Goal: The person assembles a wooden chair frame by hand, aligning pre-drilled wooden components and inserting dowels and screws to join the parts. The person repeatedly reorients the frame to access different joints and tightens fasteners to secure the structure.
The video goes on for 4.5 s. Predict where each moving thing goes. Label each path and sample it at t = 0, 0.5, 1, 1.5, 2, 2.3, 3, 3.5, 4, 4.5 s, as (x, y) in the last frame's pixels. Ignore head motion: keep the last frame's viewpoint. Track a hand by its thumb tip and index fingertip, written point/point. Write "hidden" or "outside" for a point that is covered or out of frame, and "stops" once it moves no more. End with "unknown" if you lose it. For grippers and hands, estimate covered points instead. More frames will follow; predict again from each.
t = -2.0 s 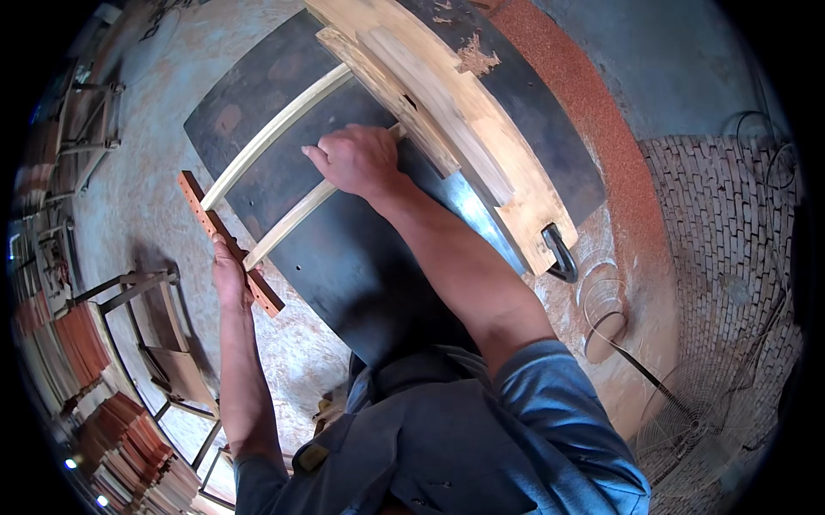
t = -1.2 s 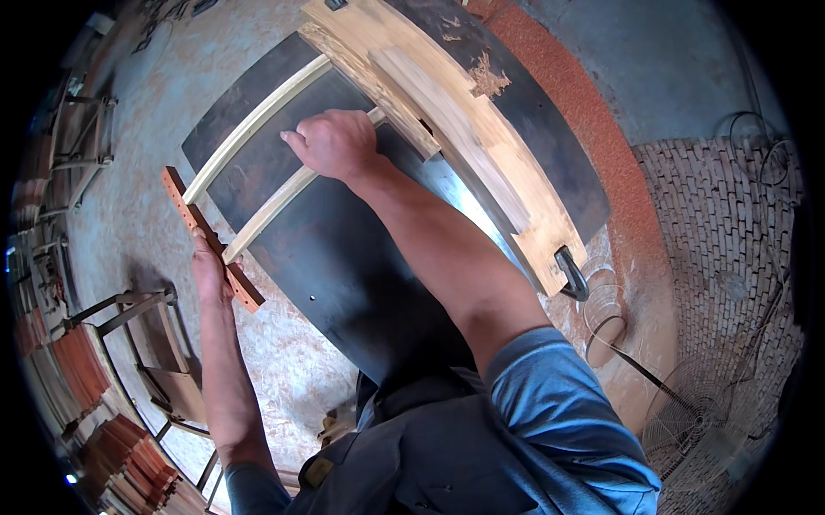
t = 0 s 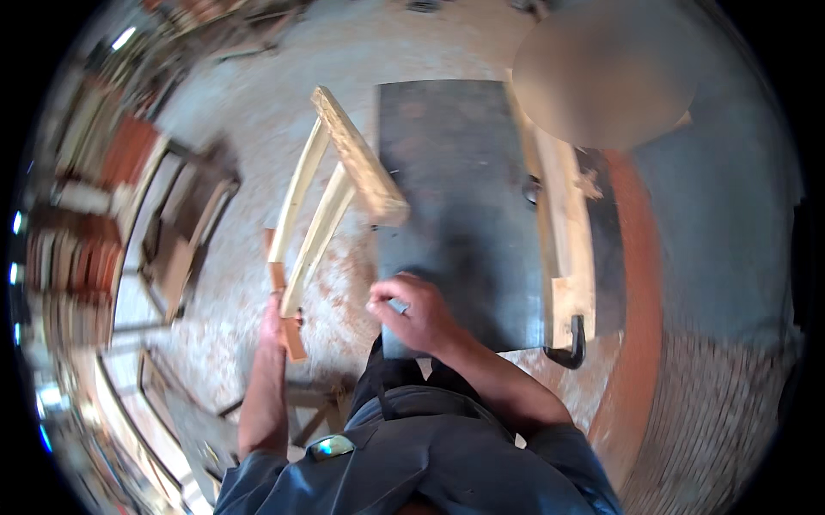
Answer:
pale wooden frame with reddish drilled rail: (320, 212) (279, 343) (264, 423) (253, 453) (269, 480) (258, 492) (264, 486) (284, 470) stops
left hand: (278, 288)/(293, 295) (334, 378)/(355, 377) (328, 431)/(345, 431) (306, 489)/(314, 477) outside/(304, 512) outside (301, 508)/(301, 504) (311, 508)/(326, 509) (252, 500)/(263, 500) outside/(254, 514)
right hand: (373, 307)/(377, 294) (306, 413)/(292, 383) (299, 471)/(288, 460) (270, 467)/(268, 460) (260, 439)/(269, 446) (249, 441)/(259, 451) (257, 453)/(264, 458) (282, 450)/(297, 453) (292, 457)/(303, 455) (292, 446)/(300, 444)

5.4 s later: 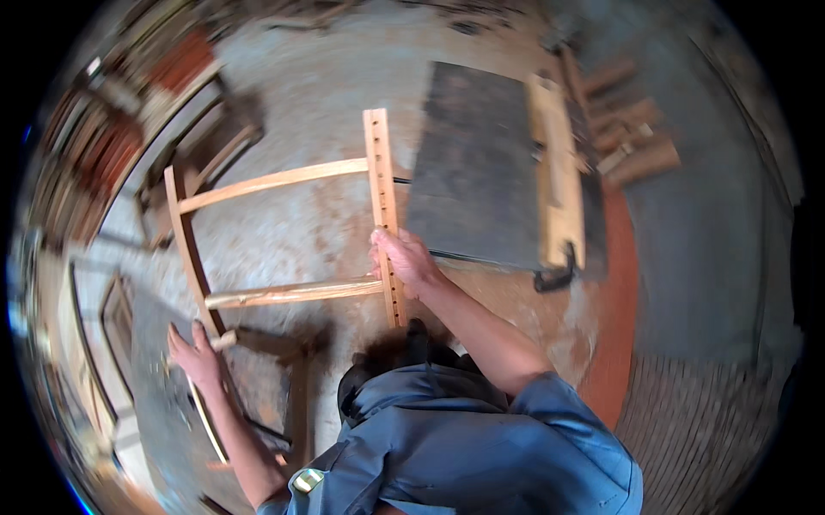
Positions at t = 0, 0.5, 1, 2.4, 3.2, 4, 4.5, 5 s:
orange-brown wooden frame with drilled rail: (290, 238) (384, 232) (410, 238) (421, 188) (432, 150) (432, 117) (433, 104) (431, 90)
left hand: (193, 326)/(173, 323) (281, 258)/(281, 271) (313, 253)/(318, 273) (317, 197)/(321, 220) (328, 154)/(329, 179) (342, 118)/(341, 138) (346, 104)/(345, 123) (353, 88)/(352, 106)
right hand: (375, 230)/(374, 244) (464, 252)/(472, 259) (433, 259)/(442, 272) (439, 197)/(448, 215) (441, 157)/(450, 175) (447, 118)/(454, 134) (448, 104)/(453, 118) (425, 111)/(440, 111)

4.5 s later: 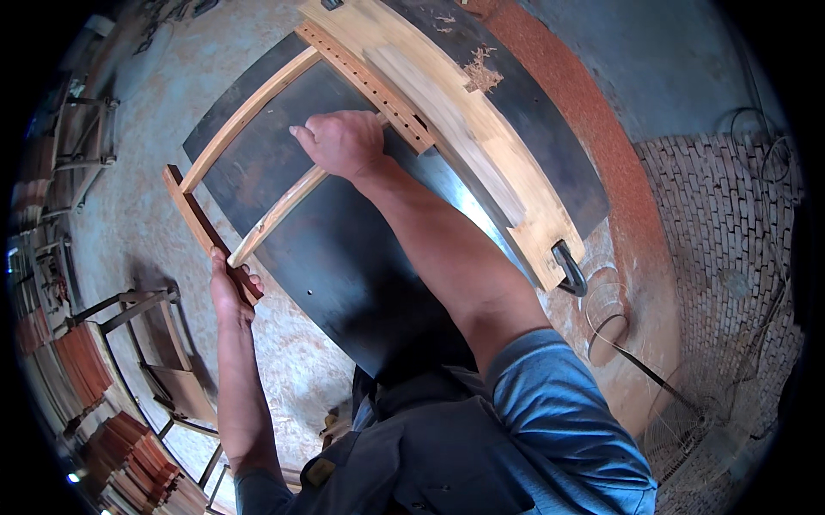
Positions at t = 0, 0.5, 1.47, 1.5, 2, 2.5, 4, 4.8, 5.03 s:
orange-brown wooden frame with drilled rail: (284, 154) (267, 139) (377, 300) (379, 301) (403, 300) (401, 290) (347, 229) (303, 175) (291, 163)
left hand: (214, 246)/(235, 258) (199, 227)/(219, 237) (323, 374)/(326, 377) (326, 371)/(327, 375) (328, 370)/(354, 368) (323, 369)/(343, 366) (262, 309)/(287, 309) (220, 255)/(244, 263) (212, 244)/(235, 253)
right hand: (297, 133)/(321, 140) (284, 164)/(297, 141) (413, 370)/(426, 378) (417, 375)/(435, 383) (431, 308)/(450, 311) (422, 301)/(445, 309) (359, 228)/(385, 238) (306, 167)/(335, 175) (298, 156)/(321, 162)

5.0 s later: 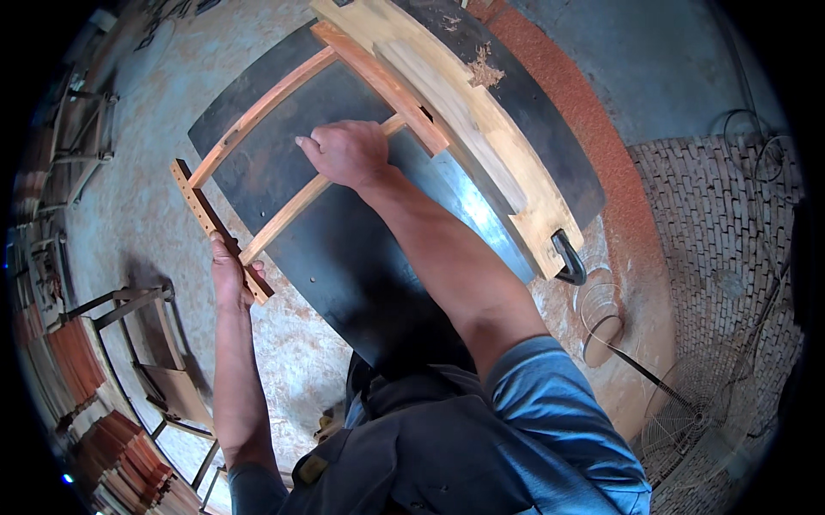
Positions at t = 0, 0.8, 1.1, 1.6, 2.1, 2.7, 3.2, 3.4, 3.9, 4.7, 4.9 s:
orange-brown wooden frame with drilled rail: (297, 152) (271, 122) (257, 128) (262, 124) (273, 117) (148, 288) (255, 427) (278, 446) (287, 487) (311, 512) outside
left hand: (213, 231)/(236, 242) (198, 196)/(223, 206) (196, 186)/(221, 190) (253, 158)/(265, 153) (206, 196)/(227, 192) (195, 401)/(191, 368) (328, 472)/(324, 459) (338, 486)/(333, 476) outside/(330, 504) outside/(345, 511) outside/(353, 514)
right hand: (304, 144)/(327, 151) (276, 134)/(298, 125) (285, 162)/(286, 140) (287, 171)/(288, 150) (289, 168)/(294, 146) (182, 309)/(193, 287) (239, 337)/(267, 374) (250, 365)/(278, 396) (243, 433)/(269, 449) (268, 486)/(282, 493) (283, 497)/(295, 501)

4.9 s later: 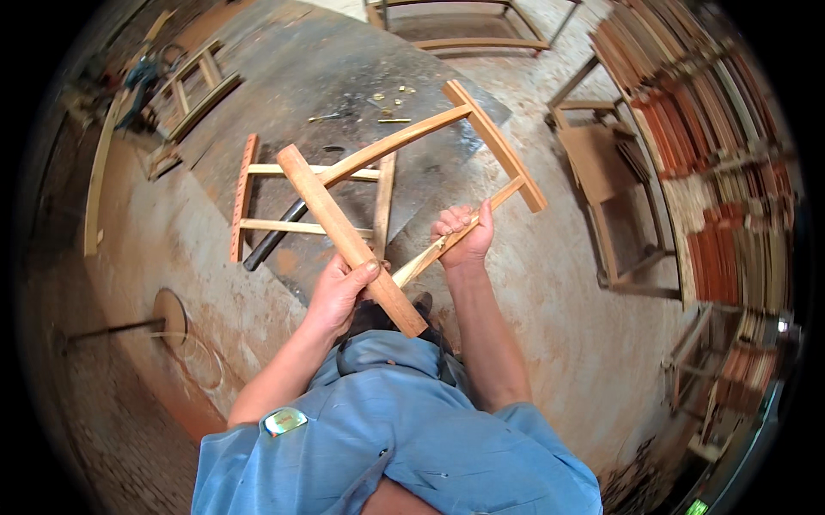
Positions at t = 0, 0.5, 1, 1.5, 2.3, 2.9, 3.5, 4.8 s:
orange-brown wooden frame with drilled rail: (419, 196) (373, 174) (351, 158) (344, 154) (337, 154) (299, 143) (266, 243) (263, 287)
left hand: (375, 261)/(373, 251) (341, 251)/(354, 245) (338, 231)/(351, 222) (361, 211)/(367, 206) (353, 221)/(360, 216) (356, 244)/(362, 235) (317, 237)/(322, 231) (315, 332)/(308, 333)
right hand: (490, 199)/(472, 216) (454, 152)/(439, 173) (415, 118)/(410, 140) (390, 101)/(394, 120) (381, 100)/(384, 118) (338, 135)/(349, 149) (310, 280)/(294, 269) (311, 170)/(309, 148)

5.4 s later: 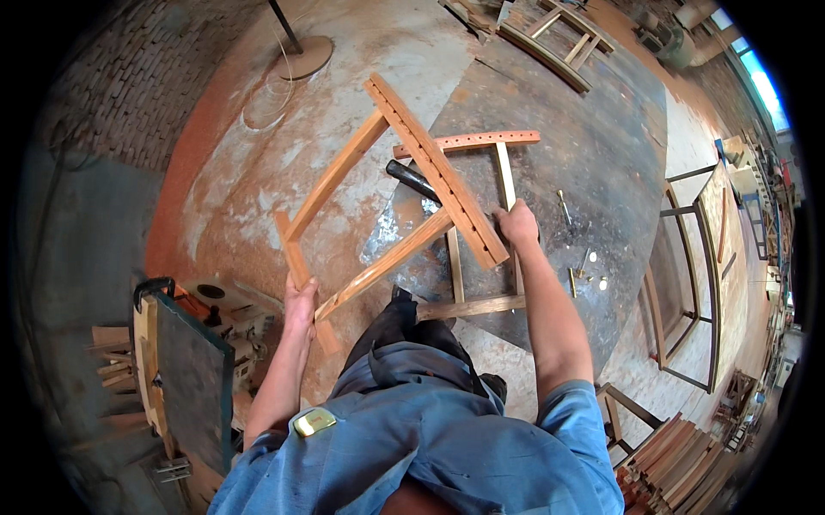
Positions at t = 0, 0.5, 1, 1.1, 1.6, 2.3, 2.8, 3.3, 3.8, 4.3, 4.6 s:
pale wooden frame with reddish drilled rail: (480, 225) (517, 225) (505, 282) (501, 288) (501, 332) (525, 263) (552, 240) (528, 236) (499, 267) (489, 283) (520, 294)
orange-brown wooden frame with drilled rail: (363, 216) (375, 203) (447, 211) (464, 220) (490, 272) (507, 275) (499, 213) (521, 191) (504, 234) (512, 281) (517, 287)
left hand: (314, 282)/(304, 267) (317, 258)/(313, 248) (371, 231)/(365, 212) (386, 234)/(384, 213) (424, 228)/(432, 202) (444, 259)/(446, 245) (451, 228)/(451, 222) (478, 209)/(473, 188) (487, 252)/(483, 227) (508, 302)/(508, 279) (524, 306)/(526, 282)
right hand: (497, 208)/(513, 210) (547, 224)/(548, 225) (541, 273)/(544, 280) (537, 278)/(542, 288) (499, 311)/(499, 320) (568, 257)/(572, 248) (588, 218)/(586, 212) (571, 187)/(567, 202) (533, 224)/(520, 246) (513, 273)/(510, 275) (518, 322)/(520, 296)

